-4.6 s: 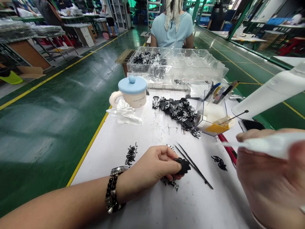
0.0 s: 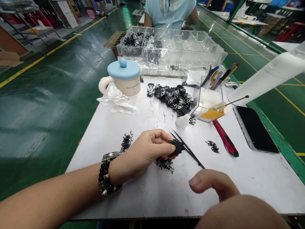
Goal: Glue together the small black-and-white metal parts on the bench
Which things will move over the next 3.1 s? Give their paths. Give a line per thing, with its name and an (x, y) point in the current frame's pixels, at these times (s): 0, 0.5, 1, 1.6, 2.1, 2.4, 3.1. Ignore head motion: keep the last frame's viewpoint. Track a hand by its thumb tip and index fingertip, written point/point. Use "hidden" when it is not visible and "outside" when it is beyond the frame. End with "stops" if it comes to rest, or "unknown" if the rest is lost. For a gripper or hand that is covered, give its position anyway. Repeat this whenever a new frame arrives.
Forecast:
black metal plate part: (176, 147) (176, 146) (177, 146) (181, 153) stops
left hand: (180, 149)/(173, 144) (178, 149)/(172, 143) (178, 148)/(172, 142) (182, 154)/(178, 148) (188, 158)/(178, 149) (188, 154)/(179, 149) (186, 152)/(180, 151)

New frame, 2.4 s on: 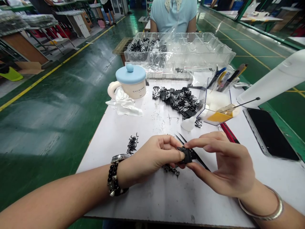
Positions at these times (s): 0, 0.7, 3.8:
left hand: (193, 157)/(184, 152) (191, 156)/(185, 154) (167, 94)/(173, 91)

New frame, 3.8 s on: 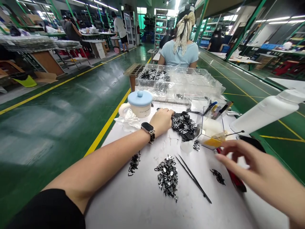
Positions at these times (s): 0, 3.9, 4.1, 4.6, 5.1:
small white glue bottle: (188, 146) (217, 146) (191, 145) stops
black-and-white patterned metal plate part: hidden (176, 162) (171, 157) (168, 154) (181, 177)
left hand: (170, 118)/(175, 115) (178, 174)/(178, 156) (174, 166)/(174, 150) (173, 162)/(172, 147) (183, 192)/(184, 167)

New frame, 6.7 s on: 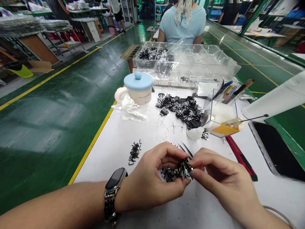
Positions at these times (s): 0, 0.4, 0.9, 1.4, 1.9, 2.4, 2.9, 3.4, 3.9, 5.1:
left hand: (190, 183)/(188, 159) (189, 181)/(189, 159) (188, 179)/(189, 158) (190, 180)/(189, 159) (188, 182)/(189, 161) (196, 187)/(191, 163) (194, 185)/(191, 162) (192, 182)/(191, 159) (196, 190)/(191, 163) (195, 188)/(189, 163)
right hand: (191, 170)/(191, 168) (194, 168)/(192, 170) (199, 170)/(194, 171) (199, 173)/(196, 174) (199, 175)/(196, 179) (203, 177)/(202, 182) (198, 178)/(199, 182) (200, 176)/(198, 182) (197, 169)/(199, 178) (196, 172)/(197, 180)

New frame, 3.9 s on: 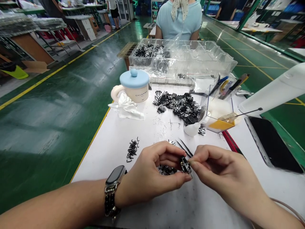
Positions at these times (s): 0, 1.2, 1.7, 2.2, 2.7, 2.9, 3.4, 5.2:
black-and-white patterned metal plate part: (186, 165) (185, 166) (186, 167) (186, 166) (184, 164) (183, 164) (185, 167) (180, 153)
left hand: (191, 183)/(186, 158) (190, 182)/(185, 158) (188, 189)/(184, 161) (188, 187)/(185, 159) (188, 184)/(182, 158) (187, 183)/(181, 158) (190, 188)/(184, 161) (184, 160)/(184, 145)
right hand: (192, 164)/(194, 172) (191, 166)/(193, 173) (188, 167)/(195, 175) (187, 165)/(187, 170) (187, 165)/(190, 169) (190, 166)/(190, 172) (195, 170)/(193, 177) (192, 175)/(183, 160)

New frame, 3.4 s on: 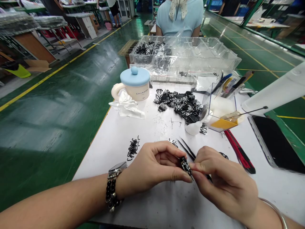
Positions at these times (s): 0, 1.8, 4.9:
black-and-white patterned metal plate part: (186, 166) (181, 152) (184, 167)
left hand: (191, 188)/(185, 160) (185, 159)/(185, 144) (177, 179)/(187, 164)
right hand: (196, 170)/(194, 176) (193, 174)/(184, 159) unknown

